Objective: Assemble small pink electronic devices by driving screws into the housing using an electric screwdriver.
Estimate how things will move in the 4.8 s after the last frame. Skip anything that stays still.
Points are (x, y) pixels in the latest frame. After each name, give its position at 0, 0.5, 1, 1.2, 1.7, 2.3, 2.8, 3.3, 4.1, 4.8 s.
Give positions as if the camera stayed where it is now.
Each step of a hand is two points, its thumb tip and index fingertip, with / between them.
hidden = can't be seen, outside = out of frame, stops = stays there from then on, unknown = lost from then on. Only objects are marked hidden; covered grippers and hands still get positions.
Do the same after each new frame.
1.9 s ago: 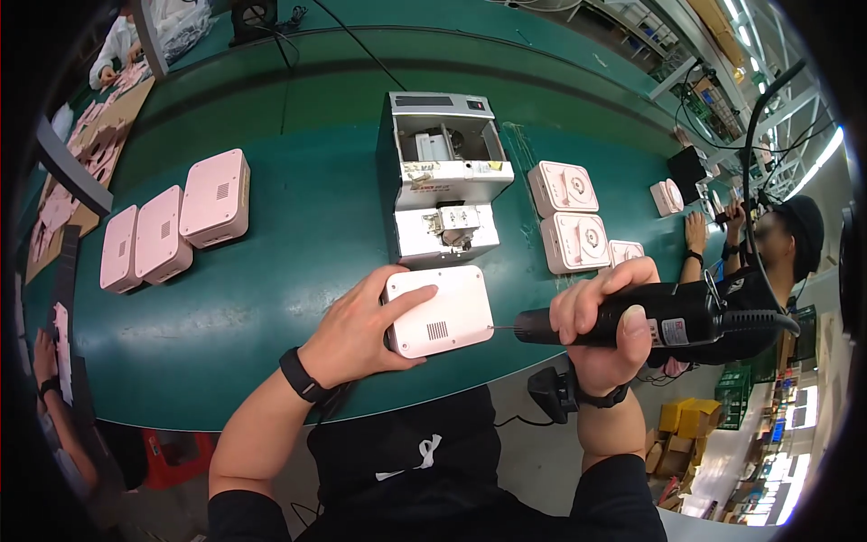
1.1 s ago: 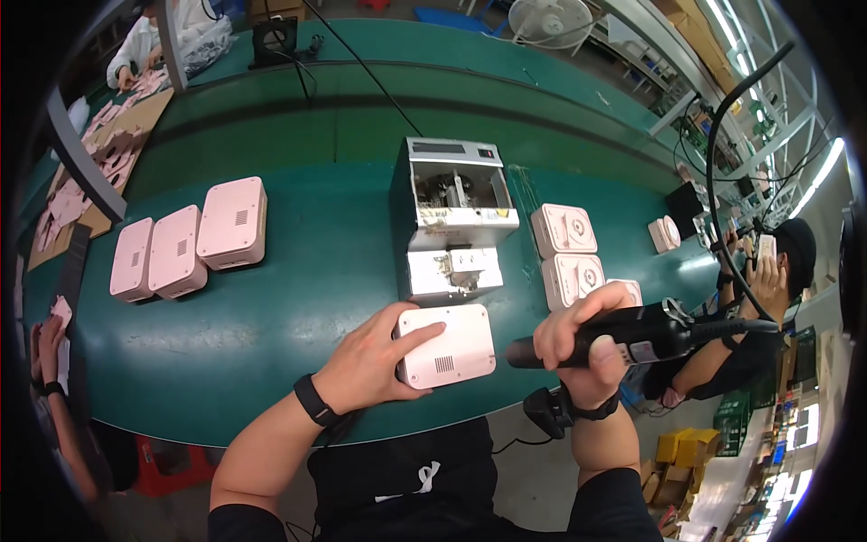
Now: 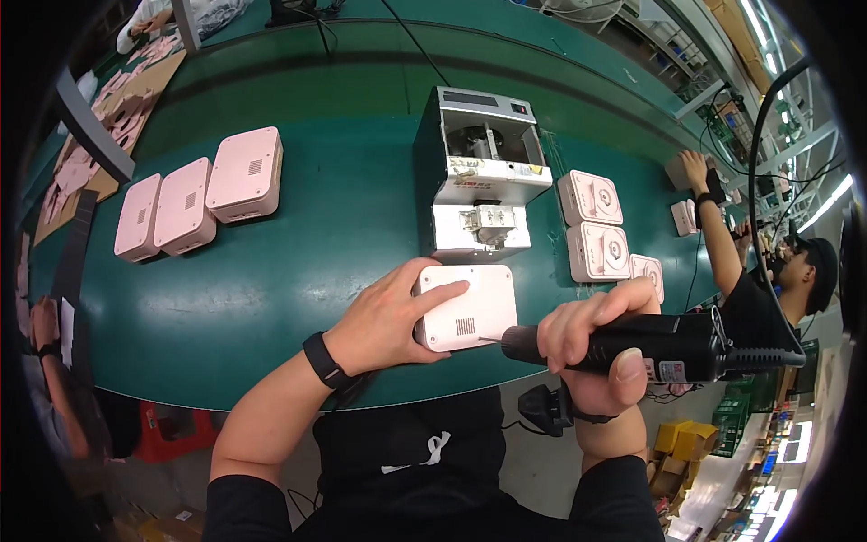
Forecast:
black electric screwdriver: (634, 346) (623, 351) (623, 349) (624, 346) (628, 351) (626, 237) (579, 358) (533, 382) (588, 511) (525, 469)
pink device housing: (466, 306) (465, 304) (466, 304) (466, 305) (468, 304) (464, 308) (461, 305) (461, 304) (508, 323) (607, 315)
left hand: (438, 350)/(466, 287) (436, 351)/(465, 286) (435, 350)/(466, 286) (434, 350)/(466, 287) (436, 350)/(466, 287) (442, 350)/(466, 284) (449, 347)/(469, 284) (451, 345)/(472, 286) (474, 349)/(466, 287) (568, 331)/(547, 301)
right hand: (632, 365)/(604, 311) (625, 366)/(602, 316) (617, 367)/(592, 311) (617, 367)/(593, 313) (600, 381)/(588, 317) (635, 206)/(602, 193) (585, 390)/(560, 306) (545, 479)/(538, 344) (508, 513)/(528, 472) (479, 477)/(507, 452)

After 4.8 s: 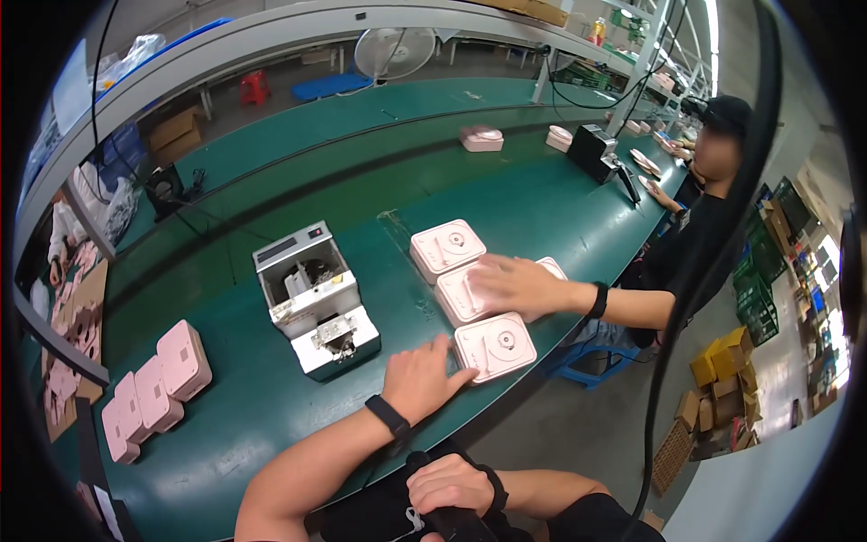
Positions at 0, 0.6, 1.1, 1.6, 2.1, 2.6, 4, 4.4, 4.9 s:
black electric screwdriver: (454, 515) (452, 507) (444, 496) (466, 486) (419, 317) (365, 285) (367, 281) (349, 329) (331, 329)
pink device housing: (494, 348) (501, 304) (486, 300) stops
pink device housing: (184, 359) (184, 359) (184, 359) (233, 381) (346, 418) stops
left hand: (478, 376)/(452, 358) (503, 340)/(505, 308) (335, 372)/(327, 359) (258, 422)/(230, 375) (353, 460)/(349, 406) (347, 458)/(340, 406) stops
right hand: (417, 532)/(420, 506) outside/(430, 512) (443, 531)/(439, 486) (426, 506)/(431, 464) (400, 296)/(396, 283) (333, 261)/(336, 261) (348, 262)/(350, 255) (326, 321)/(329, 304) (306, 336)/(317, 316)

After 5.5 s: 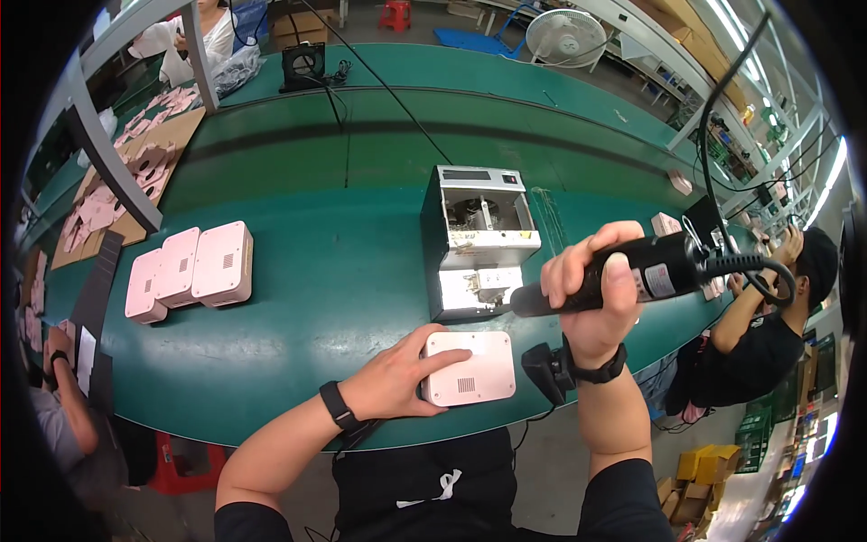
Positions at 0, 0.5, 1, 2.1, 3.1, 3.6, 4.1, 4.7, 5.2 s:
black electric screwdriver: (616, 276) (600, 278) (567, 285) (608, 301) (552, 404) (524, 406) (580, 374) (611, 318) (591, 387)
pink device housing: (469, 367) (495, 355) (494, 358) hidden (487, 353) (490, 352) (487, 354) stops
left hand: (439, 407)/(469, 354) (468, 394)/(500, 341) (468, 397)/(503, 347) unknown
right hand: (609, 254)/(592, 241) (591, 255)/(572, 245) (546, 282)/(535, 264) (622, 272)/(592, 263) (569, 475)/(557, 370) (520, 454)/(525, 372) (600, 414)/(587, 327) (634, 296)/(601, 281) (593, 401)/(581, 357)

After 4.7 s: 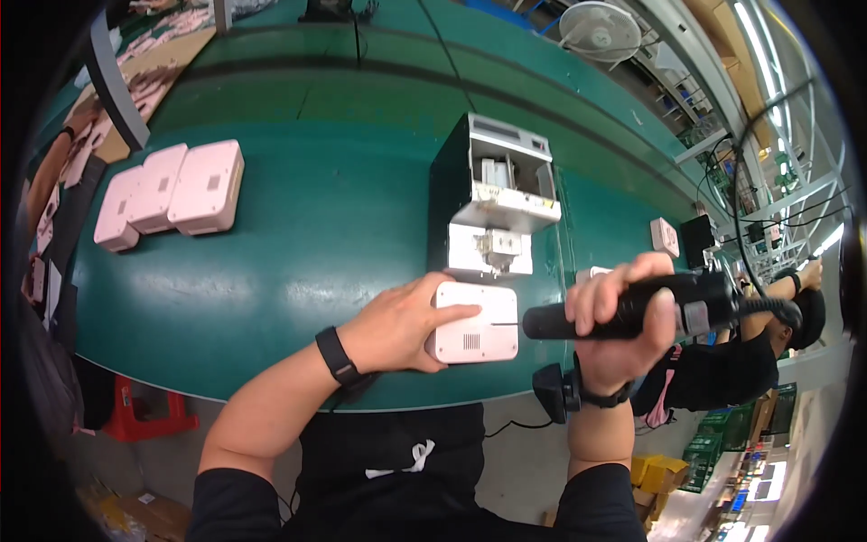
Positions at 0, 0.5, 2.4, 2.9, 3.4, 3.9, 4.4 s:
black electric screwdriver: (637, 306) (611, 373) (633, 352) (627, 357) (644, 413) (580, 451) (540, 478)
pink device housing: (474, 322) (478, 324) (479, 323) (477, 321) (506, 332) (533, 337) (611, 350)
left hand: (438, 359)/(478, 310) (438, 360)/(477, 311) (433, 359)/(473, 309) (431, 361)/(471, 312) (468, 349)/(459, 308) (478, 346)/(472, 300) (588, 342)/(575, 311)
right hand: (665, 289)/(631, 268) (618, 388)/(599, 341) (666, 351)/(644, 321) (644, 362)/(620, 326) (639, 430)/(644, 386) (541, 452)/(577, 420) (502, 472)/(539, 449)

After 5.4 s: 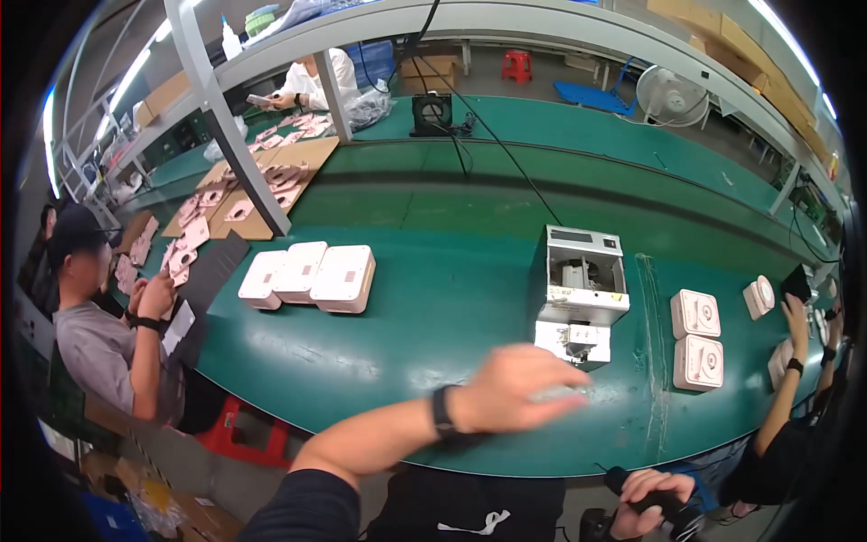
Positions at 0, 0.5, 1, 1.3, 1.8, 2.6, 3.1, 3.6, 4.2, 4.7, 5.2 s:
black electric screwdriver: (657, 501) (666, 473) (689, 361) (672, 305) (676, 343) (659, 354) (677, 327) (652, 334) (633, 338) (674, 327) (651, 345)
pink device housing: (344, 278) (371, 296) (539, 409) (534, 407) (533, 404) (534, 404) (534, 405) (533, 403) (533, 404) (532, 404) (538, 410)
left hand: (577, 395)/(583, 373) (383, 334)/(386, 289) (505, 445)/(549, 418) (495, 443)/(533, 386) (498, 440)/(534, 385) (499, 440)/(534, 387) (500, 441)/(533, 387) (501, 440)/(536, 387) (502, 441)/(536, 389) (502, 442)/(537, 388) (509, 449)/(541, 394)
right hand: (647, 519)/(668, 480) (662, 472)/(671, 448) (693, 336)/(689, 322) (672, 269)/(660, 267) (679, 317)/(666, 310) (653, 343)/(647, 332) (674, 302)/(664, 291) (653, 314)/(639, 302) (617, 328)/(617, 315) (683, 302)/(667, 292) (670, 314)/(644, 308)

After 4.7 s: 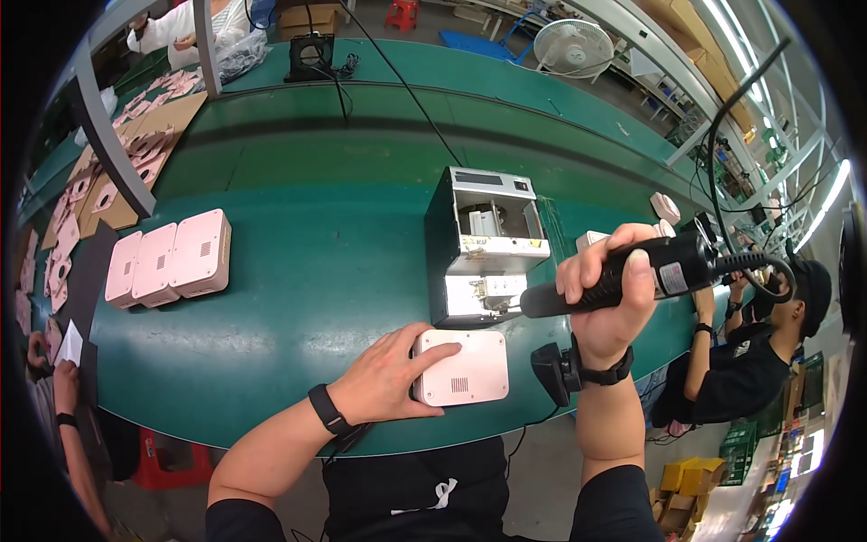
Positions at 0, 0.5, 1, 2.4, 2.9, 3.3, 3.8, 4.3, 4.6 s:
black electric screwdriver: (623, 276) (605, 298) (570, 291) (546, 312) (605, 253) (636, 347) (618, 361) (618, 359) (628, 290)
right hand: (634, 251)/(610, 239) (627, 265)/(590, 257) (600, 260)/(549, 254) (588, 306)/(546, 269) (615, 222)/(592, 220) (661, 330)/(629, 311) (623, 361)/(602, 334) (630, 359)/(604, 331) (646, 268)/(619, 256)

